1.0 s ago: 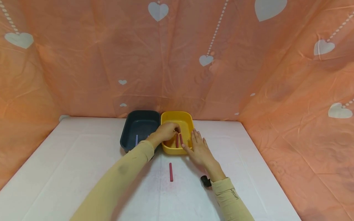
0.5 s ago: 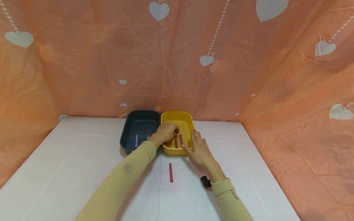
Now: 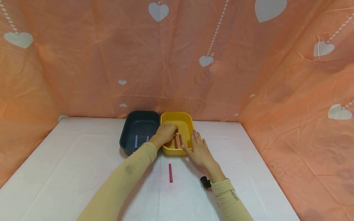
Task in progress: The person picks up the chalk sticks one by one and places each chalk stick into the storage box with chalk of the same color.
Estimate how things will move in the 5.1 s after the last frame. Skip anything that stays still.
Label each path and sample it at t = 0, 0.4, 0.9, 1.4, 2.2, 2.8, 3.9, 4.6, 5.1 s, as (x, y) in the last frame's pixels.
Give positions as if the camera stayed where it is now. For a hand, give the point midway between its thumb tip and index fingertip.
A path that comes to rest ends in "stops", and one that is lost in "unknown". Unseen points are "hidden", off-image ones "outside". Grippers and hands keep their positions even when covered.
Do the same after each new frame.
left hand: (174, 134) (174, 134) (177, 134) (178, 136) (173, 151) (172, 162) (170, 172) (172, 170) (174, 167)

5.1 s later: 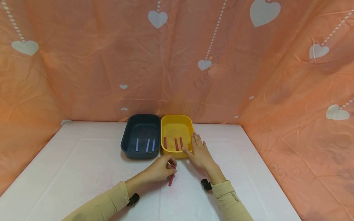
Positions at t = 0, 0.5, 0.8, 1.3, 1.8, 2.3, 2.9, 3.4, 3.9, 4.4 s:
red chalk stick: (173, 176) (172, 174) (173, 169) (175, 154) (175, 144) (173, 142) stops
left hand: (174, 169) (174, 166) (175, 160) (174, 147) (174, 136) (172, 134) (172, 136) stops

